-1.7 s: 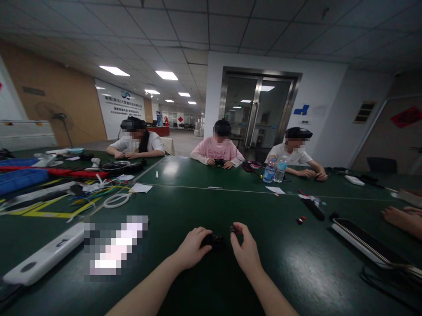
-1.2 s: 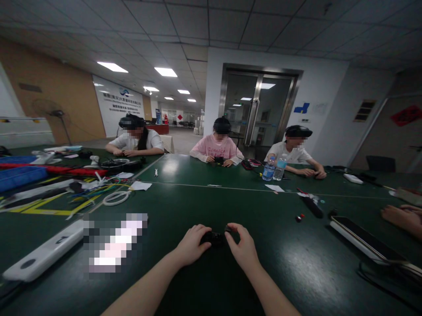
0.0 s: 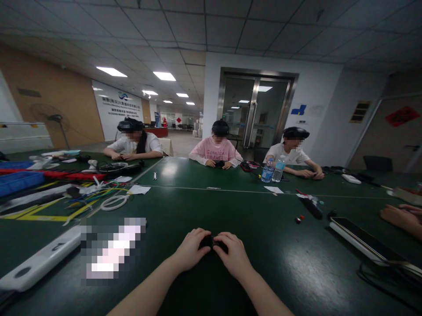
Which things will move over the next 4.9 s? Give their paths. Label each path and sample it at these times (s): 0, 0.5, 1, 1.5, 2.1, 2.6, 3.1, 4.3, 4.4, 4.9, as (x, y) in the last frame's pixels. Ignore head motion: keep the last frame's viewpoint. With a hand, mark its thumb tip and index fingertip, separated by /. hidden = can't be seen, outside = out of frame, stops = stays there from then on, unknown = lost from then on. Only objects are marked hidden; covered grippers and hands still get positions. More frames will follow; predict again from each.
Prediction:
small red and black battery: hidden (226, 233) (232, 232) (229, 233) hidden hidden (227, 233) (232, 230) (229, 232) (217, 243)
right hand: (217, 246)/(213, 240) (227, 230)/(223, 229) (236, 226)/(229, 227) (232, 229)/(225, 230) (216, 250)/(213, 240) (217, 249)/(214, 243) (227, 236)/(225, 229) (230, 233)/(229, 225) (228, 236)/(226, 228) (217, 248)/(212, 241)

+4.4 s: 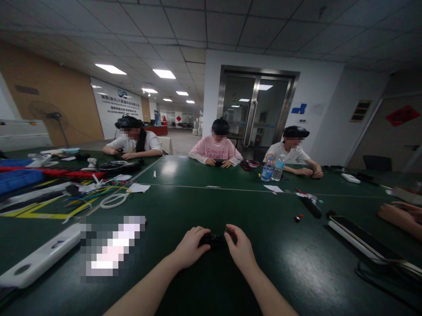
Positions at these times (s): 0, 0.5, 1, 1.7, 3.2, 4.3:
small red and black battery: (228, 230) (216, 241) (222, 237) (229, 232) hidden (233, 226)
right hand: (227, 234)/(226, 226) (216, 246)/(212, 239) (216, 246)/(212, 240) (232, 228)/(225, 228) (216, 247)/(212, 240) (232, 229)/(231, 221)

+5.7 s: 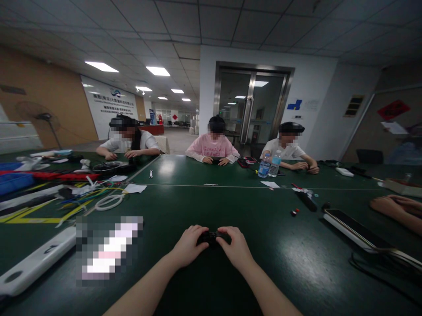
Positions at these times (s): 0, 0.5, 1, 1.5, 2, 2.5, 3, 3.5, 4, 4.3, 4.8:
small red and black battery: (218, 233) (220, 233) (222, 232) (223, 232) (223, 233) (221, 233) (221, 232) (222, 231) (222, 230) (229, 225) (234, 222)
right hand: (219, 238)/(217, 232) (214, 243)/(211, 238) (214, 245)/(210, 240) (226, 234)/(219, 228) (227, 234)/(219, 230) (222, 234)/(218, 231) (213, 246)/(212, 237) (215, 243)/(212, 238) (222, 234)/(220, 228) (227, 229)/(226, 221) (232, 225)/(233, 218)

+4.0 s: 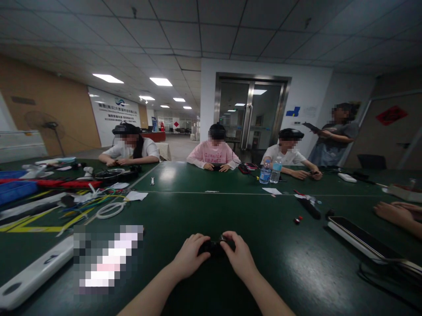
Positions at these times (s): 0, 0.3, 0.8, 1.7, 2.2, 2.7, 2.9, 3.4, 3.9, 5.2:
small red and black battery: (224, 239) (230, 233) (236, 230) (228, 236) hidden hidden hidden hidden (223, 243) (219, 242)
right hand: (224, 243)/(222, 237) (229, 237)/(228, 230) (234, 233)/(235, 226) (228, 241)/(227, 232) (216, 253)/(213, 246) (217, 259)/(213, 244) (219, 256)/(214, 245) (222, 254)/(216, 240) (228, 251)/(220, 238) (221, 247)/(219, 239)

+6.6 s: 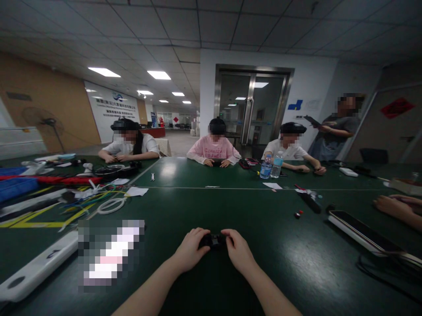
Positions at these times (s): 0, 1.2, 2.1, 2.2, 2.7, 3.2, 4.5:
small red and black battery: (224, 235) hidden (234, 227) (235, 225) (236, 224) (237, 226) (217, 241)
right hand: (229, 238)/(221, 233) (218, 249)/(216, 242) (232, 231)/(232, 222) (234, 229)/(233, 221) (235, 229)/(235, 220) (235, 229)/(235, 220) (217, 248)/(212, 241)

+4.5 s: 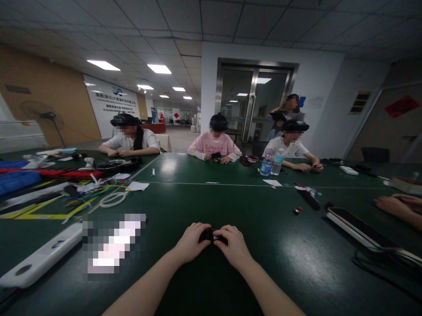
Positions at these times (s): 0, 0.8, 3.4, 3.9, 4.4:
right hand: (217, 241)/(212, 235) (216, 244)/(213, 236) (278, 246)/(282, 251) (216, 234)/(216, 224) unknown

